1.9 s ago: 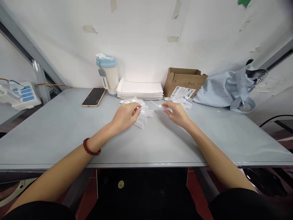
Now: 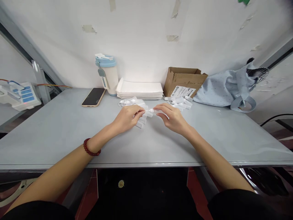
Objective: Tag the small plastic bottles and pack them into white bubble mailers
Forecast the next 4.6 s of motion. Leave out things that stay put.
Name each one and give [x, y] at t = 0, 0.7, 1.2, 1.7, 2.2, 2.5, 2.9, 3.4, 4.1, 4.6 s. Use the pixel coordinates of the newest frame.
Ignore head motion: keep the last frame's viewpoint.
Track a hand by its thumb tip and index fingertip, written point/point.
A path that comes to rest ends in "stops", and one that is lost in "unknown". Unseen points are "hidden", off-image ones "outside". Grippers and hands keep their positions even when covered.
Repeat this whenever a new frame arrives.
small clear plastic bottle: [156, 111] [154, 113] [153, 113] [155, 111] [154, 112] [154, 112] [153, 114] [153, 115] [147, 103] [133, 100]
left hand: [143, 112]/[144, 115] [142, 114]/[144, 116] [143, 115]/[144, 117] [144, 112]/[144, 114] [143, 111]/[144, 114] [144, 112]/[144, 115] [144, 115]/[144, 119] [145, 116]/[144, 119] [138, 105]/[137, 108] [130, 103]/[130, 100]
right hand: [159, 113]/[152, 110] [157, 114]/[150, 113] [156, 115]/[149, 114] [156, 114]/[152, 110] [155, 114]/[153, 112] [155, 113]/[153, 111] [156, 114]/[151, 114] [155, 116]/[150, 115] [161, 108]/[157, 104] [174, 109]/[173, 106]

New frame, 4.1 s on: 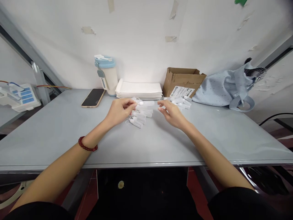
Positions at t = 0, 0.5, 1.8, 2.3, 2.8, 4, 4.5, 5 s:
small clear plastic bottle: [146, 103] [133, 101] hidden hidden hidden hidden hidden hidden
small clear plastic bottle: hidden [177, 107] [161, 112] [160, 115] [159, 116] [158, 116] [157, 117] [154, 111]
left hand: [137, 105]/[137, 108] [130, 104]/[129, 101] [144, 113]/[146, 116] [147, 116]/[148, 118] [149, 117]/[149, 120] [149, 116]/[148, 121] [150, 117]/[148, 122] [144, 110]/[142, 116]
right hand: [160, 109]/[156, 104] [174, 109]/[172, 106] [159, 112]/[154, 114] [158, 114]/[155, 116] [158, 114]/[154, 117] [155, 114]/[152, 117] [154, 115]/[151, 117] [157, 111]/[152, 111]

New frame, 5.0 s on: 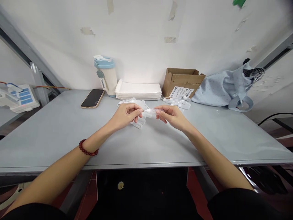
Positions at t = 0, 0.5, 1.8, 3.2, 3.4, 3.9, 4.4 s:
small clear plastic bottle: [153, 112] [153, 114] [144, 106] [138, 110] [139, 110] hidden hidden
small clear plastic bottle: hidden hidden hidden [176, 105] [175, 106] [174, 101] [158, 111]
left hand: [144, 110]/[142, 116] [145, 114]/[142, 119] [136, 107]/[134, 112] [131, 112]/[125, 120] [134, 113]/[128, 121] [139, 113]/[134, 120] [143, 111]/[144, 108]
right hand: [156, 111]/[151, 111] [154, 115]/[150, 115] [168, 105]/[164, 102] [177, 107]/[172, 104] [177, 107]/[171, 104] [172, 101]/[167, 100] [160, 107]/[155, 111]

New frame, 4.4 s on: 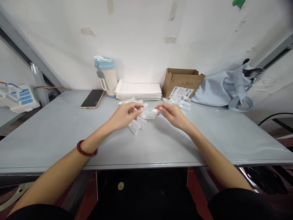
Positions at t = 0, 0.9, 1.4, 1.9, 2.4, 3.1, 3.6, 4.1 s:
small clear plastic bottle: [158, 111] [156, 113] [156, 113] [156, 112] [154, 113] [154, 113] [152, 112] [151, 113]
left hand: [143, 111]/[145, 109] [147, 112]/[145, 113] [147, 112]/[145, 113] [146, 112]/[145, 114] [147, 112]/[145, 115] [146, 113]/[144, 118] [143, 111]/[141, 116] [143, 112]/[142, 117]
right hand: [160, 108]/[155, 111] [157, 109]/[152, 113] [156, 109]/[152, 113] [156, 109]/[152, 113] [154, 110]/[151, 115] [153, 110]/[151, 116] [155, 111]/[152, 114] [153, 113]/[151, 117]

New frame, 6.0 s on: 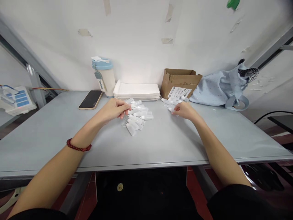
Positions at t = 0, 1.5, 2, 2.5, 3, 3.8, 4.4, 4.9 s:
small clear plastic bottle: [174, 110] [155, 113] [154, 113] [154, 113] [153, 114] [153, 111] [153, 113] [152, 114]
left hand: [132, 106]/[129, 114] [144, 116]/[141, 121] [144, 117]/[142, 123] [143, 116]/[141, 122] [144, 115]/[142, 121] [143, 112]/[143, 117] [143, 114]/[142, 121] [145, 116]/[141, 124]
right hand: [173, 113]/[175, 114] [158, 110]/[155, 114] [156, 110]/[155, 115] [157, 109]/[155, 114] [154, 109]/[155, 115] [156, 106]/[154, 114] [154, 107]/[156, 116] [153, 109]/[152, 116]

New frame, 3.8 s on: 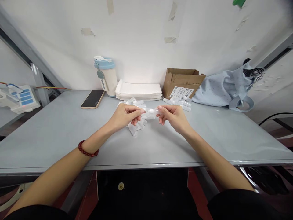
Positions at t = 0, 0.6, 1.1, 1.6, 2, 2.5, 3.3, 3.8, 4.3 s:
small clear plastic bottle: [155, 111] [154, 112] [154, 114] [154, 112] [153, 114] [152, 110] [141, 107] stops
small clear plastic bottle: hidden hidden hidden [185, 108] [185, 108] [185, 108] [185, 107] [185, 107] [174, 105]
left hand: [145, 111]/[145, 117] [145, 114]/[144, 120] [146, 116]/[143, 123] [147, 113]/[144, 121] [146, 116]/[144, 123] [142, 111]/[142, 117] [133, 109]/[132, 113] [127, 104]/[128, 107] [133, 106]/[133, 111]
right hand: [158, 106]/[156, 113] [156, 107]/[158, 116] [155, 109]/[154, 116] [156, 108]/[156, 115] [155, 110]/[153, 117] [154, 111]/[150, 109] [173, 102]/[170, 99] [184, 109]/[182, 106] [171, 108]/[170, 107]

